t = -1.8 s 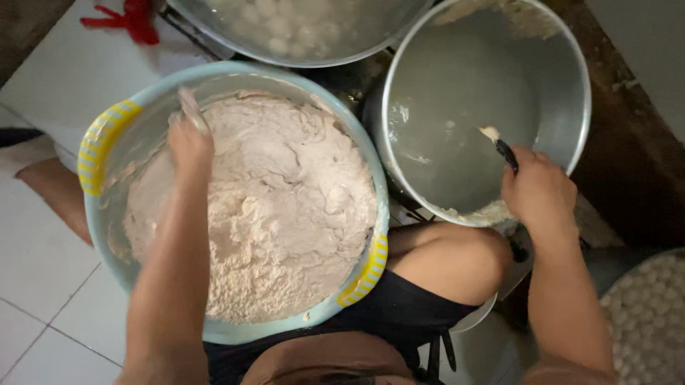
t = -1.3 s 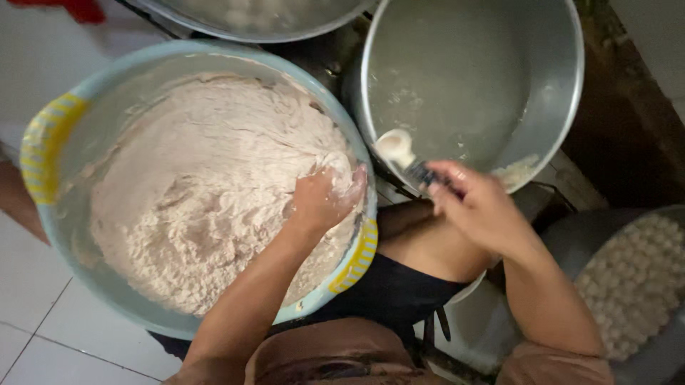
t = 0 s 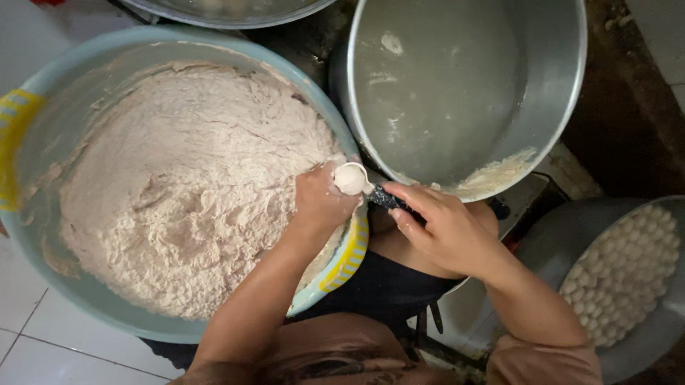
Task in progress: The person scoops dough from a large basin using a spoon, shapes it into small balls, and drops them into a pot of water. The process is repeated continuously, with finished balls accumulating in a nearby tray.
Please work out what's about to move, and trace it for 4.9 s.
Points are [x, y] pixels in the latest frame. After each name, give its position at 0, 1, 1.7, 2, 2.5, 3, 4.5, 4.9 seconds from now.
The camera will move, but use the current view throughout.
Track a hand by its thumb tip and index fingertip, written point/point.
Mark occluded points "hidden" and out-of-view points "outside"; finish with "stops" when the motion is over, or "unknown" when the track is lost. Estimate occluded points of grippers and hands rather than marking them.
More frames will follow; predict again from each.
white spoon with black handle: [377, 194] [376, 190] [416, 120] [402, 167] [395, 169] [396, 170] [375, 191] [414, 148]
left hand: [359, 189]/[344, 174] [361, 179]/[353, 163] [347, 162]/[324, 160] [356, 163]/[340, 163] [349, 164]/[323, 163] [359, 167]/[344, 166] [361, 180]/[348, 167] [354, 161]/[329, 157]
right hand: [395, 214]/[387, 182] [395, 211]/[384, 178] [430, 141]/[429, 115] [419, 189]/[412, 171] [415, 195]/[405, 165] [410, 193]/[404, 160] [395, 212]/[384, 180] [427, 170]/[422, 138]

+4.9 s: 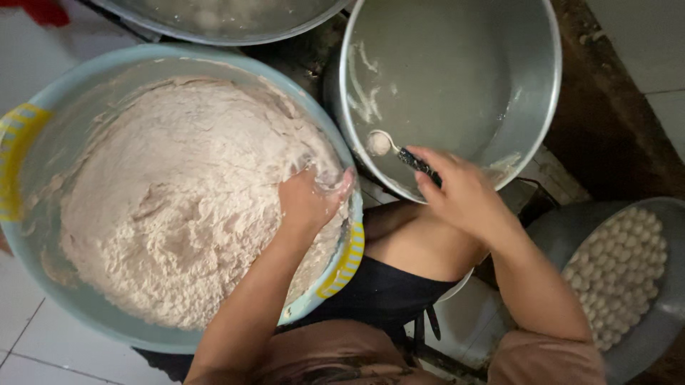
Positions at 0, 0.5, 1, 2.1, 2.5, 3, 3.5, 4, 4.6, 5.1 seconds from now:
white spoon with black handle: [405, 156] [374, 188] [406, 158] [414, 133] [423, 96] [272, 283] [360, 178] [360, 202] [419, 130] [365, 194]
left hand: [347, 171]/[323, 167] [356, 183]/[339, 179] [353, 177]/[329, 176] [236, 160]/[200, 174] [293, 165]/[272, 176] [331, 173]/[310, 167] [334, 177]/[326, 172] [349, 188]/[330, 181] [340, 166]/[336, 168] [350, 192]/[332, 180]
right hand: [418, 178]/[412, 147] [393, 212]/[386, 179] [418, 182]/[413, 151] [422, 156]/[416, 133] [427, 132]/[433, 94] [399, 346]/[306, 271] [387, 212]/[368, 170] [379, 220]/[362, 195] [424, 148]/[425, 124] [385, 214]/[370, 190]

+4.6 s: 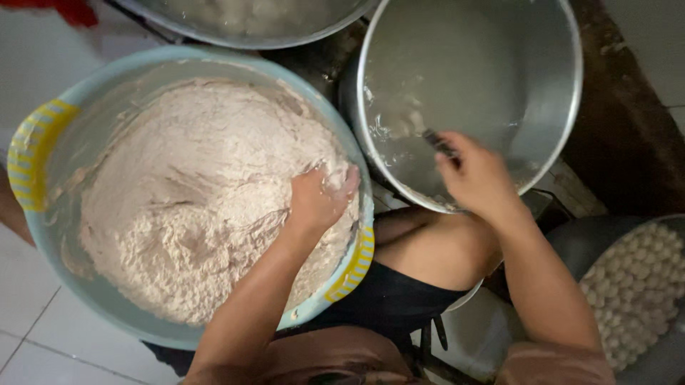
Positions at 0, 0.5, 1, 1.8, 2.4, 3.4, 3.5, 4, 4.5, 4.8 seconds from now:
white spoon with black handle: [432, 138] [377, 199] [416, 142] [379, 202] [421, 171] [427, 170] [399, 193] [392, 193] [414, 127] [446, 122]
left hand: [353, 171]/[348, 173] [361, 197]/[343, 185] [351, 179]/[322, 168] [362, 190]/[349, 180] [361, 176]/[349, 175] [365, 181]/[352, 179] [370, 185]/[357, 184] [330, 204]/[298, 213] [349, 174]/[321, 169] [355, 170]/[345, 170]
right hand: [438, 156]/[439, 132] [397, 220]/[382, 196] [426, 159]/[425, 136] [399, 220]/[386, 196] [427, 197]/[421, 168] [435, 195]/[427, 167] [421, 217]/[411, 184] [414, 214]/[396, 189] [423, 152]/[426, 124] [451, 153]/[451, 131]

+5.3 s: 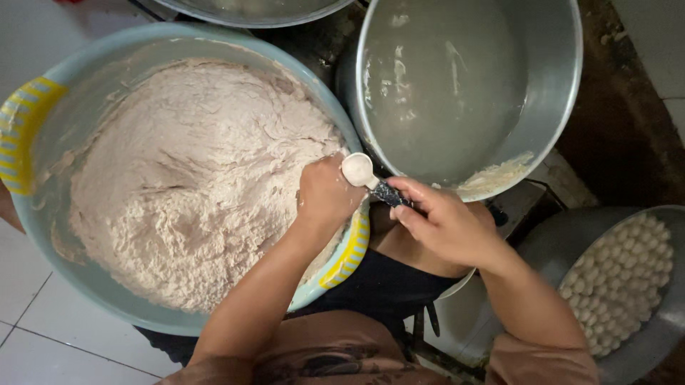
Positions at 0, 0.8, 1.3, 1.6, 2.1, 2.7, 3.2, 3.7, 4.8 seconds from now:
white spoon with black handle: [379, 187] [391, 181] [418, 153] [425, 160] [391, 188] [406, 178] [387, 184] [411, 115] [422, 143]
left hand: [364, 177]/[349, 169] [369, 177]/[353, 169] [362, 169]/[334, 165] [362, 166]/[351, 170] [363, 179]/[341, 167] [369, 176]/[353, 175] [345, 179]/[312, 177] [352, 169]/[332, 170] [362, 165]/[347, 163]
right hand: [399, 207]/[386, 179] [409, 210]/[400, 174] [431, 179]/[425, 144] [432, 186]/[426, 155] [414, 207]/[397, 183] [427, 204]/[419, 171] [410, 198]/[393, 179] [420, 137]/[424, 114] [438, 164]/[432, 134]

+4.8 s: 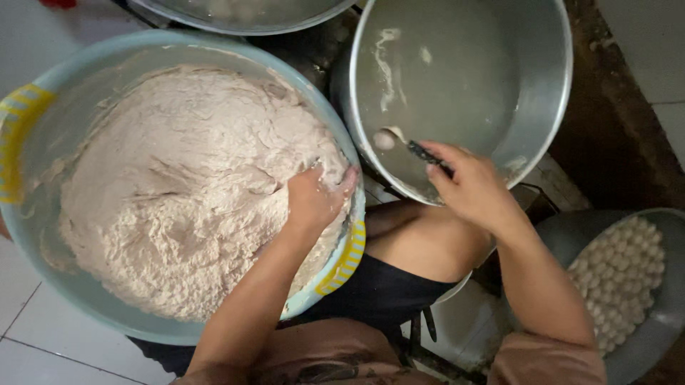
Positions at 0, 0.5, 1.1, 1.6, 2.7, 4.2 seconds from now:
white spoon with black handle: [415, 148] [375, 198] [430, 145] [376, 199] [387, 183] [405, 164]
left hand: [356, 170]/[341, 168] [359, 188]/[347, 179] [356, 172]/[345, 178] [353, 196]/[336, 176] [363, 177]/[352, 176] [353, 174]/[327, 179]
right hand: [432, 168]/[425, 138] [396, 219]/[383, 187] [436, 175]/[432, 144] [396, 220]/[380, 191] [411, 209]/[404, 184] [423, 194]/[413, 162]

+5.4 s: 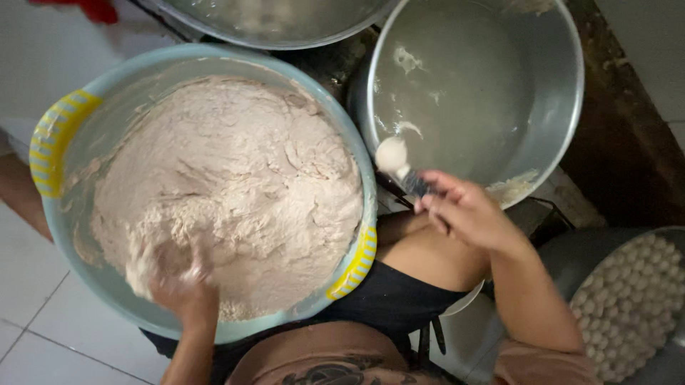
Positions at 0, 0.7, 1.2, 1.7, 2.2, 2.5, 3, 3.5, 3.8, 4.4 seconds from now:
white spoon with black handle: [410, 179] [441, 124] [397, 197] [421, 174] [393, 202] [387, 213] [441, 162] [384, 212] [427, 153] [416, 127]
left hand: [199, 240]/[176, 240] [360, 181]/[337, 190] [369, 191]/[351, 179] [361, 183]/[331, 183] [372, 195]/[355, 177] [369, 190]/[343, 190] [366, 181]/[352, 184] [371, 200]/[356, 190] [350, 195]/[328, 174] [307, 191]/[306, 178]
right hand: [427, 201]/[413, 178] [449, 151]/[456, 125] [410, 223]/[408, 192] [436, 201]/[431, 173] [408, 227]/[402, 191] [408, 236]/[390, 208] [449, 190]/[447, 159] [402, 233]/[386, 207] [437, 180]/[430, 155] [418, 166]/[426, 139]

